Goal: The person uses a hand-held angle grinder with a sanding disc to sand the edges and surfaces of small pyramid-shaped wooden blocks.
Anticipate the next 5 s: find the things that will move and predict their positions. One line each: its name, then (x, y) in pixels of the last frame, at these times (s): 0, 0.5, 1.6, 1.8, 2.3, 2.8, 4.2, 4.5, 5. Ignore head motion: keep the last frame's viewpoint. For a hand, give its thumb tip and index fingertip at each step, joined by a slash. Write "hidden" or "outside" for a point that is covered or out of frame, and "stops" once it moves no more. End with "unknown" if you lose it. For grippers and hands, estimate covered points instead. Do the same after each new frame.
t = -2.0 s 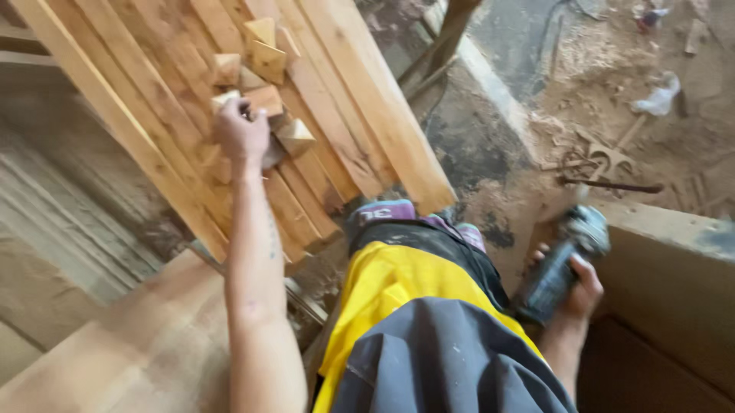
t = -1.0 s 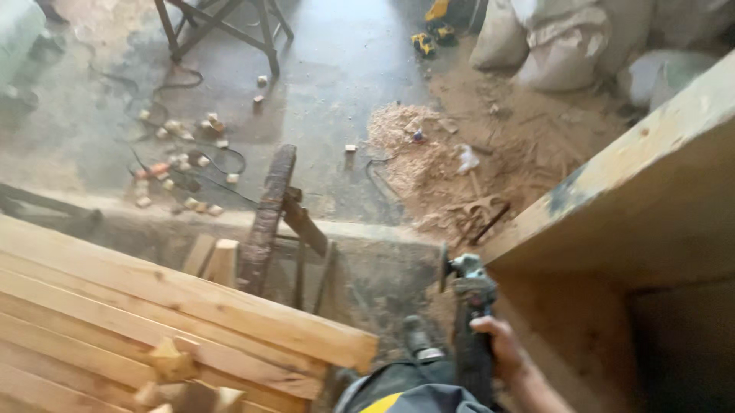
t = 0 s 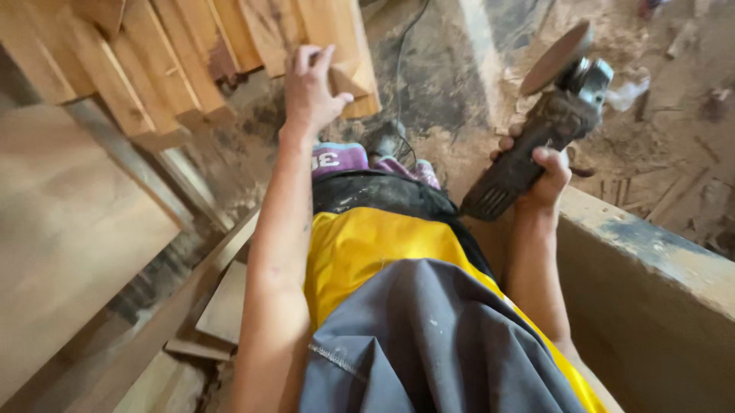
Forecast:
angle grinder with sanding disc: (540, 132) (435, 123) (427, 114) (418, 115) (424, 116) (415, 107) (436, 112) (418, 111) (417, 110)
pyramid-shaped wooden block: (348, 78) (362, 87) (368, 81) (364, 82) (368, 78) (363, 80) (367, 78) (360, 80) (360, 81)
left hand: (349, 98)/(333, 56) (358, 109)/(344, 71) (364, 105)/(354, 69) (364, 100)/(355, 67) (365, 101)/(354, 65) stops
right hand: (537, 159)/(523, 125) (422, 144)/(462, 91) (415, 133)/(455, 78) (411, 134)/(447, 80) (415, 138)/(452, 82) (408, 131)/(446, 75) (424, 133)/(466, 80) (406, 132)/(442, 73) (409, 134)/(441, 75)

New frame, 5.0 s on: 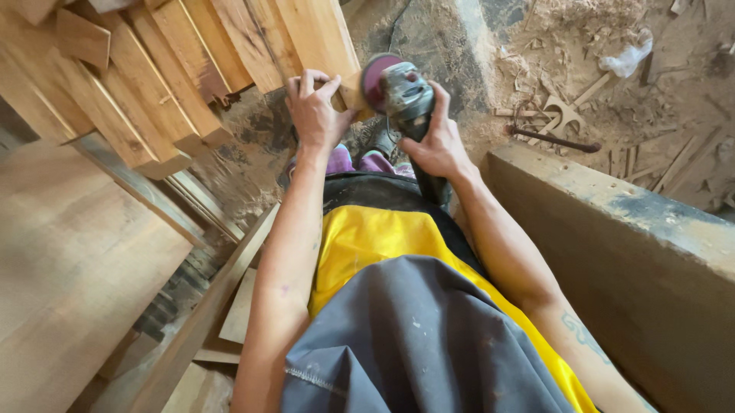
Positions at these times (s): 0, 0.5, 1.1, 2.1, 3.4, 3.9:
angle grinder with sanding disc: (411, 117) (414, 116) (450, 121) (428, 121) (439, 114) (433, 116)
left hand: (357, 109)/(339, 78) (351, 110)/(338, 79) (357, 111)/(314, 78) (358, 113)/(340, 81) (328, 90)/(320, 40) (358, 111)/(344, 74)
right hand: (404, 142)/(434, 80) (407, 140)/(436, 80) (439, 137)/(480, 87) (415, 142)/(449, 85) (427, 131)/(469, 80) (423, 137)/(460, 83)

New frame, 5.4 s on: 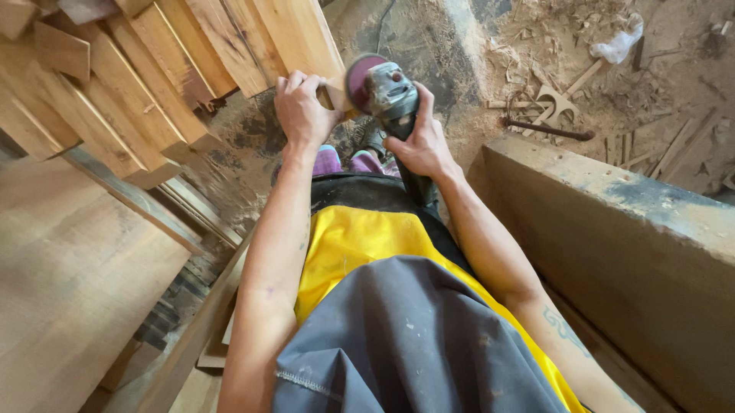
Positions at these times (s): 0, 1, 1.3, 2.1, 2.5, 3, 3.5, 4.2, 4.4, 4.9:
angle grinder with sanding disc: (396, 117) (418, 128) (414, 128) (412, 123) (418, 134) (430, 137) (418, 139) (417, 131) (415, 129) (439, 129)
pyramid-shaped wooden block: (335, 92) (344, 86) (345, 89) (346, 90) (347, 89) (338, 90) (350, 87) (349, 92) (349, 93) (338, 86)
left hand: (342, 107)/(326, 86) (334, 110)/(332, 79) (331, 109)/(336, 80) (331, 105)/(340, 81) (334, 112)/(338, 84) (331, 100)/(304, 69) (345, 111)/(339, 76) (332, 108)/(339, 86) (337, 108)/(338, 84) (348, 96)/(317, 84)
right hand: (390, 139)/(420, 81) (420, 116)/(402, 127) (416, 116)/(399, 130) (412, 109)/(399, 126) (416, 122)/(403, 140) (432, 125)/(418, 133) (420, 124)/(404, 139) (413, 111)/(400, 126) (411, 113)/(401, 127) (440, 115)/(425, 128)

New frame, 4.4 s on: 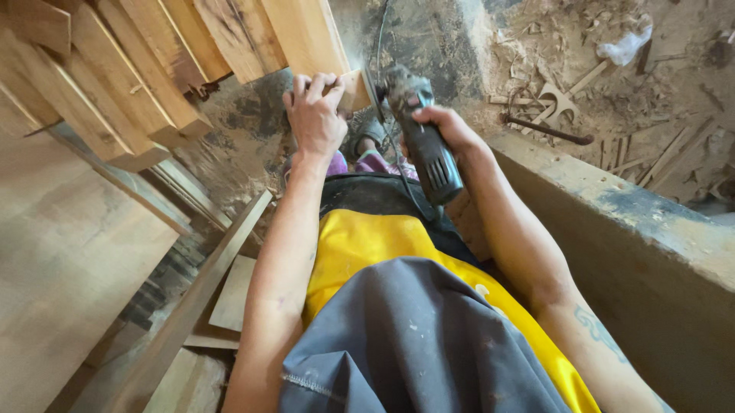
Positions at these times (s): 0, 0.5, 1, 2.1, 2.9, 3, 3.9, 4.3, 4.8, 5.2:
angle grinder with sanding disc: (421, 130) (446, 130) (421, 140) (424, 140) (417, 136) (418, 136) (419, 137) (443, 128) (458, 125) (475, 147)
pyramid-shaped wooden block: (355, 89) (344, 82) (351, 87) (352, 90) (352, 89) (352, 90) (350, 90) (338, 74) (365, 99) hidden
left hand: (342, 105)/(344, 80) (354, 94)/(322, 79) (348, 111)/(339, 83) (349, 112)/(342, 86) (339, 112)/(342, 77) (340, 111)/(341, 79) (343, 111)/(341, 79) (354, 93)/(327, 76) (355, 97)/(349, 84) outside
right hand: (419, 114)/(407, 126) (448, 117)/(432, 129) (423, 125)/(407, 135) (420, 122)/(409, 132) (420, 120)/(404, 132) (419, 122)/(403, 134) (416, 120)/(404, 134) (448, 112)/(429, 121) (472, 110)/(444, 112) (489, 131)/(461, 124)

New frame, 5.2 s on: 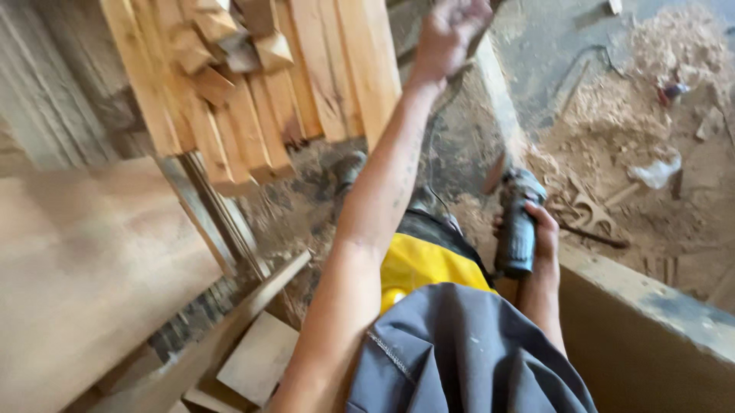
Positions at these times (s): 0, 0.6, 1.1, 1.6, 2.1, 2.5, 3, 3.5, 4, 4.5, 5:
angle grinder with sanding disc: (517, 218) (532, 245) (564, 246) (535, 207) (449, 196) (440, 182) (443, 185) (438, 183) (466, 195) (443, 191) (447, 194)
pyramid-shaped wooden block: (273, 52) (305, 65) (388, 122) (377, 153) (391, 158) (393, 155) (394, 155) (395, 154) (390, 157) (399, 161) (397, 161)
left hand: (481, 13)/outside (313, 85)/(303, 56) (396, 143)/(391, 115) (380, 174)/(365, 145) (393, 178)/(379, 150) (397, 176)/(386, 147) (396, 174)/(385, 146) (396, 172)/(385, 144) (401, 173)/(370, 155) (398, 178)/(386, 154) (398, 180)/(387, 154)
right hand: (530, 204)/(505, 199) (545, 252)/(525, 229) (573, 274)/(554, 227) (522, 235)/(520, 200) (438, 221)/(476, 173) (430, 206)/(463, 159) (434, 204)/(465, 156) (431, 200)/(462, 153) (453, 208)/(491, 168) (435, 210)/(467, 161) (437, 208)/(468, 163)

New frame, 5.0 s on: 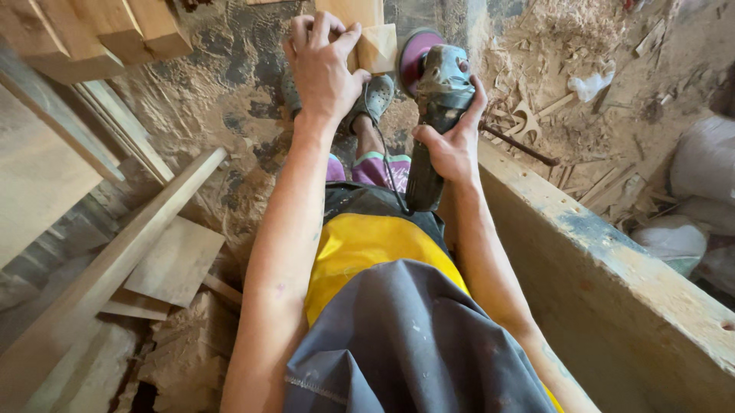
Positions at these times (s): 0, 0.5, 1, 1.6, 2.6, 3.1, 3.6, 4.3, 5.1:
angle grinder with sanding disc: (438, 111) (444, 110) (449, 115) (433, 105) (457, 114) (448, 106) (429, 103) (435, 97) (435, 98)
pyramid-shaped wooden block: (377, 48) (379, 49) (369, 43) (376, 54) (361, 35) (375, 47) (375, 50) (375, 48) (376, 41)
left hand: (368, 75)/(358, 28) (365, 77)/(360, 30) (373, 73)/(344, 36) (374, 70)/(360, 38) (337, 46)/outside (359, 75)/(357, 29) (365, 76)/(361, 29) (358, 71)/(360, 29) (364, 71)/(360, 21)
right hand: (420, 128)/(477, 69) (427, 128)/(485, 74) (431, 135)/(489, 82) (417, 128)/(475, 66) (440, 131)/(493, 83) (429, 126)/(489, 72) (414, 124)/(469, 68) (419, 114)/(479, 56) (421, 116)/(473, 67)

